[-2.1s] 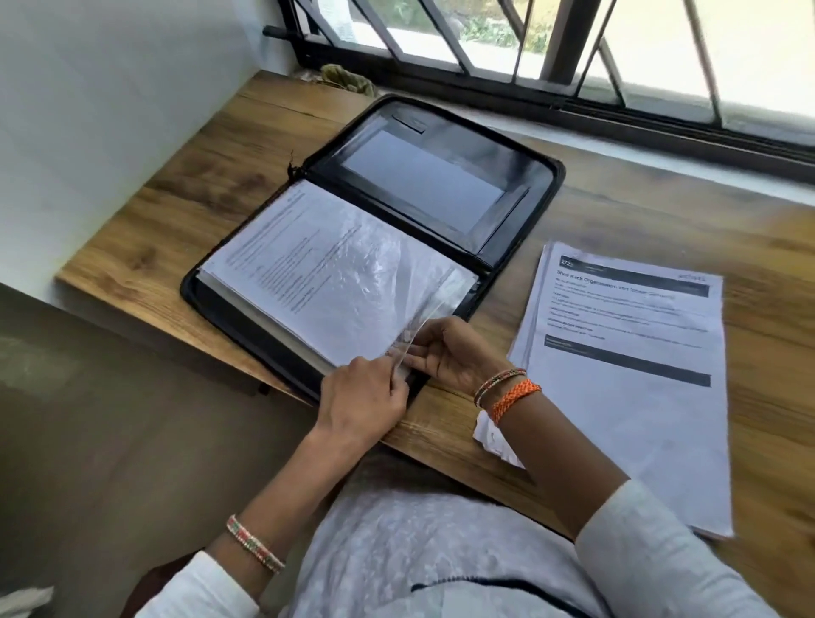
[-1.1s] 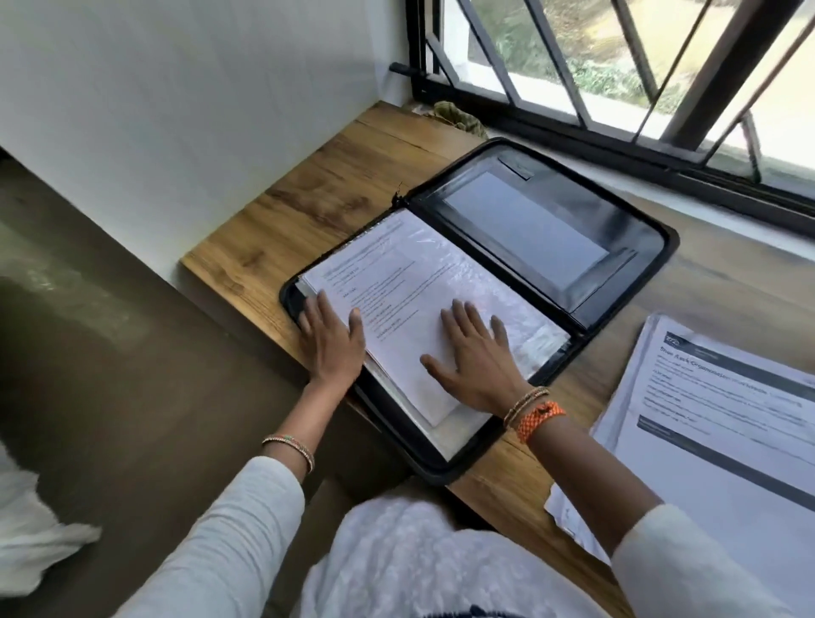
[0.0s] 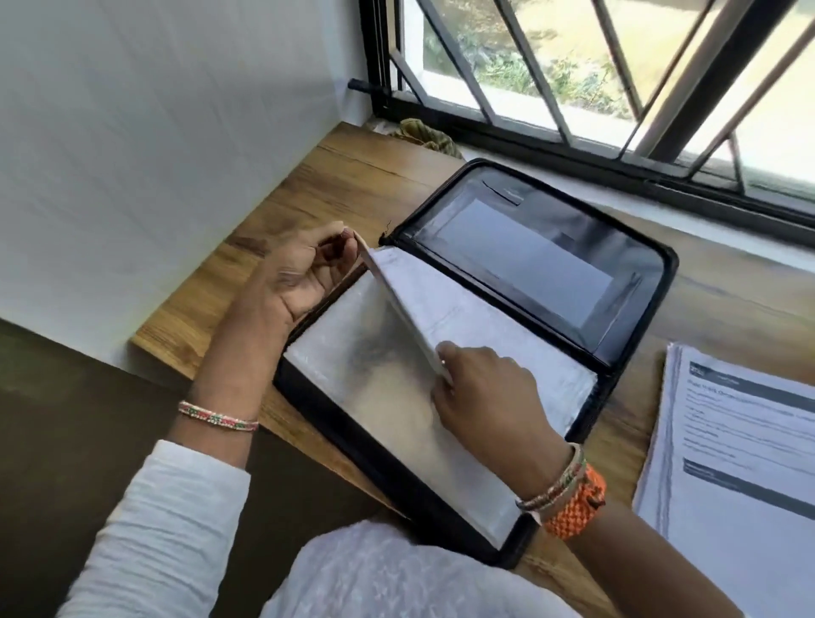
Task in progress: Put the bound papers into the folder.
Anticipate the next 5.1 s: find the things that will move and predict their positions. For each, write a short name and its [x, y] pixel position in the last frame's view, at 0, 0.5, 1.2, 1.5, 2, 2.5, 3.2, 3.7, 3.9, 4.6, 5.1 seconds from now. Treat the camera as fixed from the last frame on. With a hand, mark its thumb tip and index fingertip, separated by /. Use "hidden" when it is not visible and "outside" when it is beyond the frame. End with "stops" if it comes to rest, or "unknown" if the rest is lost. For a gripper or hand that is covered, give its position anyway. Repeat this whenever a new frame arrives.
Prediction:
black zip folder with plastic sleeves: [486, 325] [481, 308] [476, 306] [476, 306] [476, 306] [476, 306] [476, 306] [476, 306] [476, 306] [476, 306] [493, 319]
stapled papers with dark header bars: [749, 491] [749, 491] [749, 491] [749, 491] [750, 512] outside outside [733, 468] [696, 467] [701, 452] [646, 460]
printed papers in clear sleeve: [452, 325] [509, 243] [526, 255] stops
left hand: [341, 228]/[343, 234] [502, 251]/[495, 226] [483, 350]/[473, 309] [646, 391]/[636, 377] [727, 364]/[720, 364] outside outside [568, 416]/[544, 409] [540, 436]/[520, 418] [554, 395]/[535, 361] [551, 333]/[545, 324]
right hand: [437, 375]/[443, 373] [611, 195]/[599, 193] [519, 423]/[518, 384] [789, 455]/[797, 429] [778, 464]/[811, 433] outside outside [748, 439]/[759, 450] [706, 437]/[713, 439] [740, 465]/[710, 437] [695, 510]/[686, 507]

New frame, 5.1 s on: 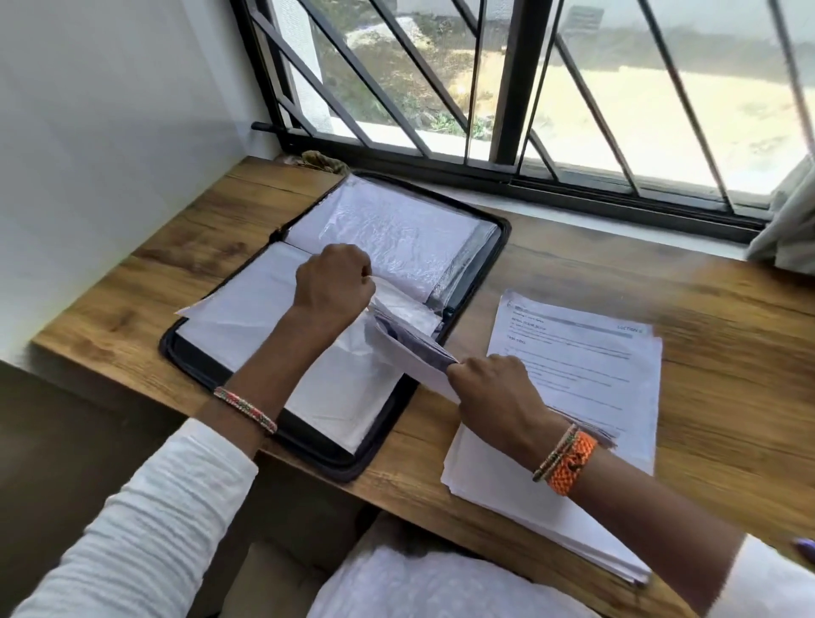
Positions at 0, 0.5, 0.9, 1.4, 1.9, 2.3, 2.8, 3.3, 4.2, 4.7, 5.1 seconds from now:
stapled papers with dark header bars: [465, 376] [409, 355] [414, 378] [409, 387] [409, 385] [393, 385] [389, 386] [297, 327] [279, 276] [377, 232] [380, 239]
left hand: [364, 273]/[366, 271] [366, 323]/[373, 313] [346, 376]/[353, 338] [344, 394]/[347, 356] [339, 425]/[335, 406] [336, 438]/[332, 442] [316, 421]/[321, 416] [320, 443]/[328, 424] [317, 311]/[319, 305] [428, 284]/[414, 256] [515, 320]/[498, 319]
right hand: [481, 396]/[470, 393] [385, 337]/[383, 332] [408, 348]/[397, 359] [373, 372]/[370, 332] [349, 366]/[344, 345] [312, 417]/[299, 396] [461, 455]/[422, 425] [332, 401]/[310, 369] [354, 304]/[347, 293] [497, 246]/[508, 236] [558, 368]/[578, 353]

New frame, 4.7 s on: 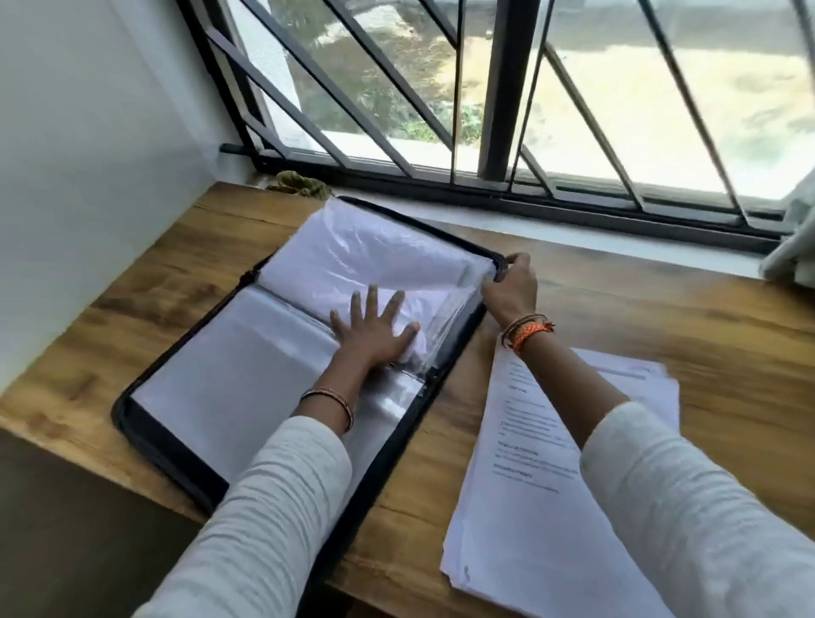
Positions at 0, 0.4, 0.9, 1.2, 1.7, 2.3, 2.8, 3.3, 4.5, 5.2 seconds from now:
stapled printed white papers: [567, 478] [567, 478] [601, 482] [568, 457] [612, 396] [578, 436] [483, 459] [495, 466] [407, 492] [399, 466]
left hand: [417, 325]/[400, 292] [514, 368]/[495, 363] [561, 339]/[548, 344] [561, 309]/[557, 311] [539, 353]/[534, 336] [524, 331]/[533, 323] [377, 442]/[359, 431] [358, 418]/[350, 431] [320, 427]/[324, 404] [299, 508]/[303, 484]
right hand: [490, 280]/[502, 267] [566, 421]/[586, 397] [641, 397]/[722, 360] [661, 374]/[710, 353] [673, 369]/[675, 372] [601, 393]/[555, 360] [463, 402]/[478, 396] [466, 409]/[478, 396] [362, 449]/[369, 428] [346, 449]/[343, 421]

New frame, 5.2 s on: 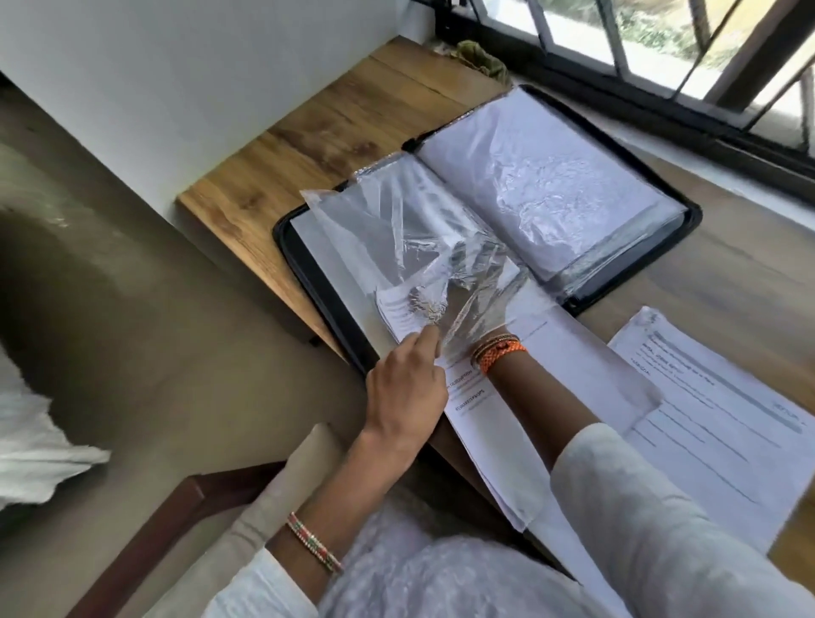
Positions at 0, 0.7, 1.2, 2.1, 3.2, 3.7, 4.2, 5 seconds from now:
stapled printed white papers: [516, 370] [502, 370] [502, 355] [409, 256] [538, 175] [535, 183] stops
stapled printed white papers: [681, 452] [681, 452] [681, 452] [681, 452] [681, 452] [681, 452] [763, 422] [722, 342]
left hand: [423, 364]/[432, 345] [422, 375]/[415, 382] [424, 364]/[418, 374] [416, 372]/[419, 382] [536, 208]/[529, 172] [679, 332]/[646, 310] [756, 286]/[768, 267] [668, 327]/[674, 309]
right hand: [462, 337]/[463, 313] [479, 500]/[481, 412] [505, 457]/[500, 430] [450, 343]/[428, 315] [637, 229]/[677, 196] [706, 356]/[752, 334] outside [737, 329]/[717, 344]

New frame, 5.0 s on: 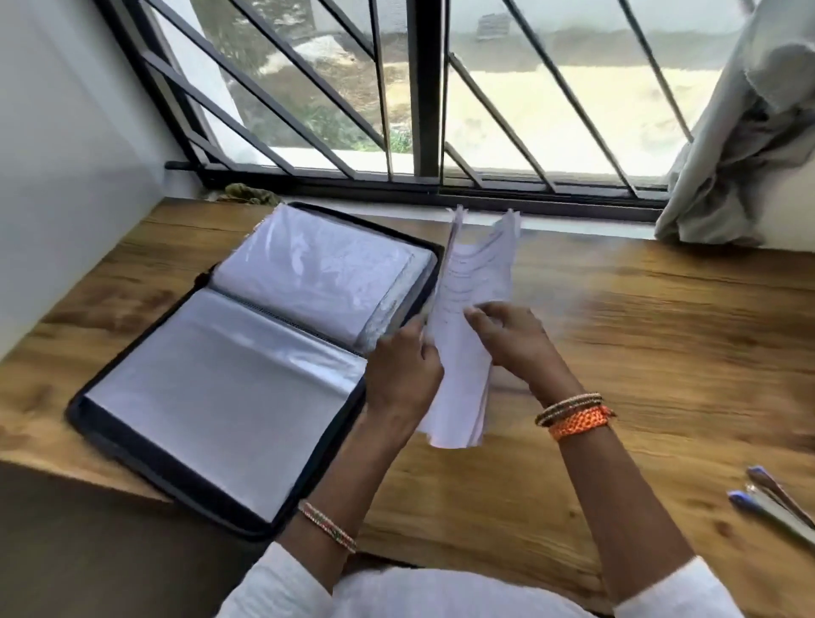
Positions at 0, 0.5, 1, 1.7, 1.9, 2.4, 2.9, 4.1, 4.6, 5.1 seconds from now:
stapled printed white papers: [465, 325] [417, 371] [412, 381] [469, 405] [467, 403] [456, 420] [430, 432] [373, 453] [369, 452] [364, 445]
left hand: [426, 332]/[428, 318] [329, 418]/[312, 416] [323, 392]/[320, 398] [334, 377]/[307, 372] [299, 399]/[310, 370] [311, 380]/[310, 385] [315, 343]/[314, 348] [254, 470]/[255, 452] [264, 501]/[257, 511] [238, 473]/[241, 487]
right hand: [465, 312]/[464, 328] [405, 353]/[412, 350] [397, 365]/[405, 359] [463, 401]/[457, 392] [460, 415]/[455, 411] [457, 431]/[446, 427] [432, 444]/[416, 439] [268, 424]/[292, 360] [265, 483]/[255, 447] [430, 608]/[389, 503]

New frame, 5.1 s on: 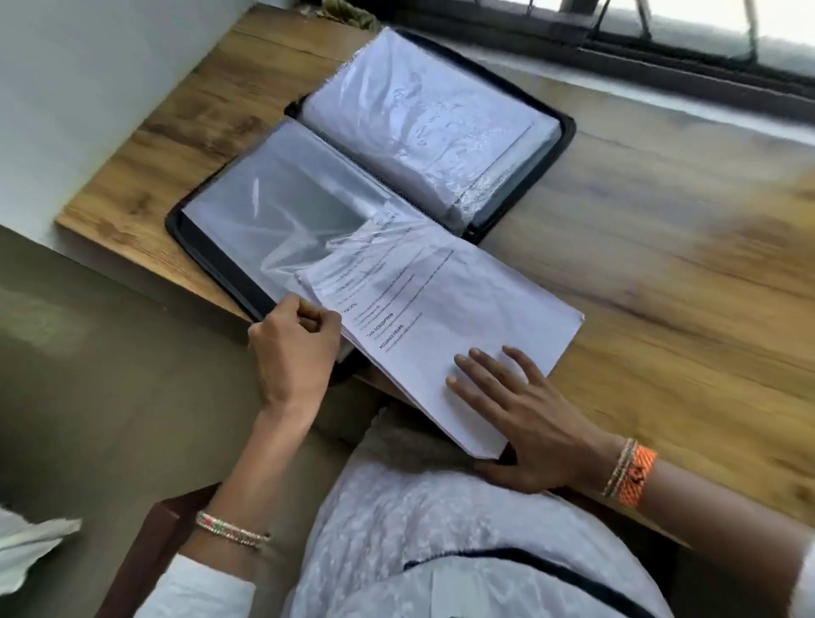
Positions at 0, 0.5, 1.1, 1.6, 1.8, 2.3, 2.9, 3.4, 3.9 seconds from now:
black zip folder with plastic sleeves: [372, 185] [372, 184] [358, 183] [349, 173] [347, 169] [368, 188] [370, 184] [468, 134] [459, 158]
stapled printed white papers: [436, 319] [388, 284] [289, 218] [289, 213] [280, 202] [300, 229] [297, 212] [467, 161] hidden
left hand: [322, 310]/[323, 323] [328, 322]/[323, 333] [325, 358]/[313, 360] [300, 330]/[300, 339] [302, 309]/[309, 310] [278, 188]/[251, 168] [382, 123]/[365, 105] [393, 108]/[433, 140] [302, 146]/[343, 149]
right hand: [474, 469]/[453, 376] [435, 356]/[401, 334] [305, 308]/[289, 264] [336, 355]/[329, 318] [337, 315]/[330, 249] [454, 135]/[459, 129] [533, 73]/[536, 98] [573, 5]/[581, 26] [502, 222]/[503, 212]

